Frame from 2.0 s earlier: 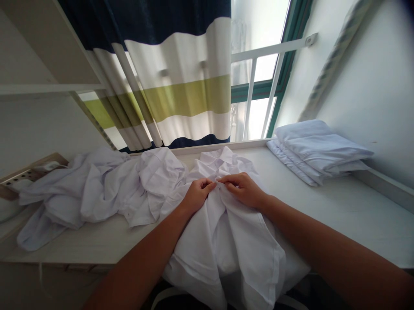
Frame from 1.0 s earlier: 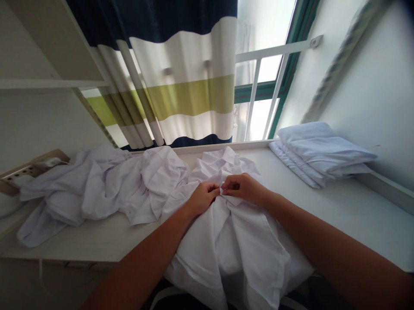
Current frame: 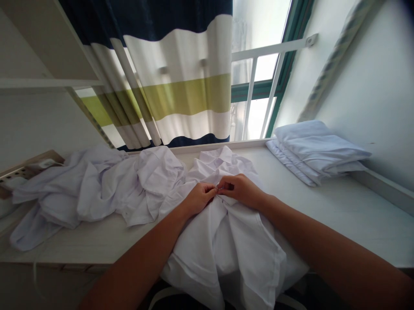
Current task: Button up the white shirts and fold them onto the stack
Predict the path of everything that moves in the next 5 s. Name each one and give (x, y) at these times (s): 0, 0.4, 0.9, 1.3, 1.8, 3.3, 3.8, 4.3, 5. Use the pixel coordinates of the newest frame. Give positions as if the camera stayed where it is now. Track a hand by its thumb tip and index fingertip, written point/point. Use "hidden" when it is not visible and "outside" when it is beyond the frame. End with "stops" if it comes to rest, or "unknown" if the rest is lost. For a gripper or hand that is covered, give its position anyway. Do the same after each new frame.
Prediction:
white button-up shirt: (223, 220) (223, 219) (223, 219) (224, 219) (224, 219) (224, 218) (224, 219) (226, 219) (227, 279)
left hand: (220, 189)/(223, 197) (220, 188)/(220, 197) (220, 190)/(220, 198) (222, 190)/(223, 195) (222, 192)/(225, 196) (223, 191)/(216, 197) (224, 191)/(218, 196) (217, 206)/(206, 207) outside
right hand: (219, 192)/(219, 190) (219, 189)/(219, 188) (219, 192)/(221, 189) (222, 191)/(224, 188) (221, 192)/(224, 190) (221, 192)/(222, 189) (222, 191)/(225, 189) (228, 194)/(233, 193) outside

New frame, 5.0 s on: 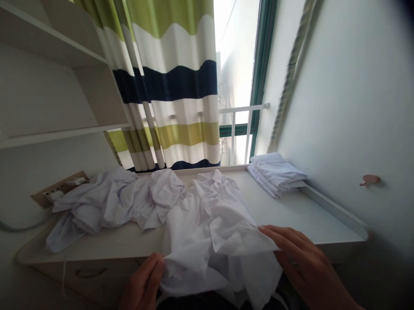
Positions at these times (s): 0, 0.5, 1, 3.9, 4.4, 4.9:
white button-up shirt: (215, 228) (214, 230) (213, 217) outside (207, 211) (205, 190)
left hand: (165, 261)/(167, 278) (178, 269)/(169, 286) (199, 176)/(199, 183) (134, 252)/(117, 253) (172, 154)/(164, 159) (181, 157)/(176, 161)
right hand: (274, 252)/(260, 234) (270, 260)/(283, 279) (227, 173)/(226, 180) (294, 229)/(264, 217) (226, 145)/(233, 147) (220, 150)/(224, 153)

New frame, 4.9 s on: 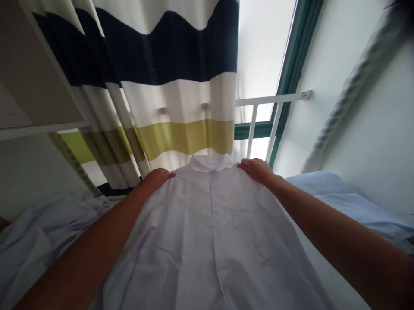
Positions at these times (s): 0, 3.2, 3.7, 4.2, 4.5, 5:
white button-up shirt: (215, 241) outside outside outside outside outside
left hand: (175, 176)/(167, 182) (41, 293)/(54, 276) unknown

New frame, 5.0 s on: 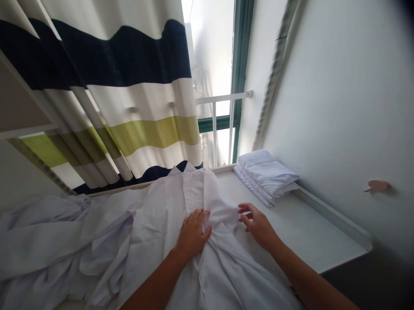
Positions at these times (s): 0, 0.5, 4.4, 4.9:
white button-up shirt: (197, 245) (196, 244) (211, 233) (211, 233)
left hand: (210, 227)/(209, 211) (202, 228)/(202, 209) outside unknown
right hand: (239, 216)/(237, 209) (213, 204)/(212, 196) unknown

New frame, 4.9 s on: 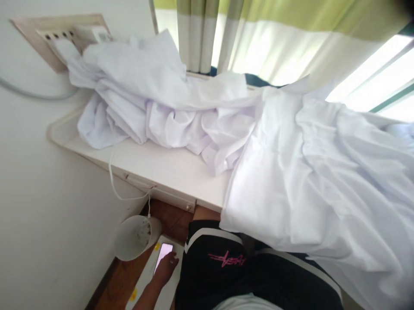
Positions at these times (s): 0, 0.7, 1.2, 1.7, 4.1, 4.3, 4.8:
white button-up shirt: (317, 177) (283, 174) (286, 165) (286, 173) (305, 186) (294, 179) (290, 175)

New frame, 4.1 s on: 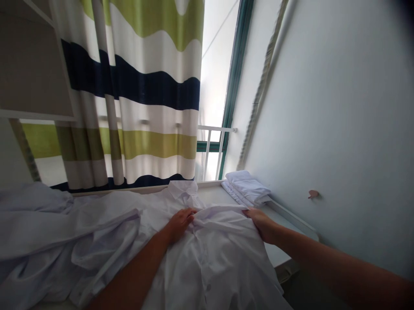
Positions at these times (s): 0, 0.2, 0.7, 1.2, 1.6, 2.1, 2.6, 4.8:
white button-up shirt: (204, 254) (198, 251) (192, 250) (201, 247) (195, 246) (190, 245) (196, 245) hidden
left hand: (194, 215)/(199, 214) (192, 213)/(195, 209) (193, 216)/(194, 207) (194, 221)/(194, 210) (194, 225)/(195, 215) (189, 240)/(192, 225) (214, 219)/(212, 215) (245, 221)/(241, 208)
right hand: (242, 211)/(235, 215) (243, 213)/(237, 227) (281, 308)/(275, 304) (348, 206)/(321, 203) (312, 214)/(298, 217) (274, 232)/(272, 233) (284, 200)/(286, 203) unknown

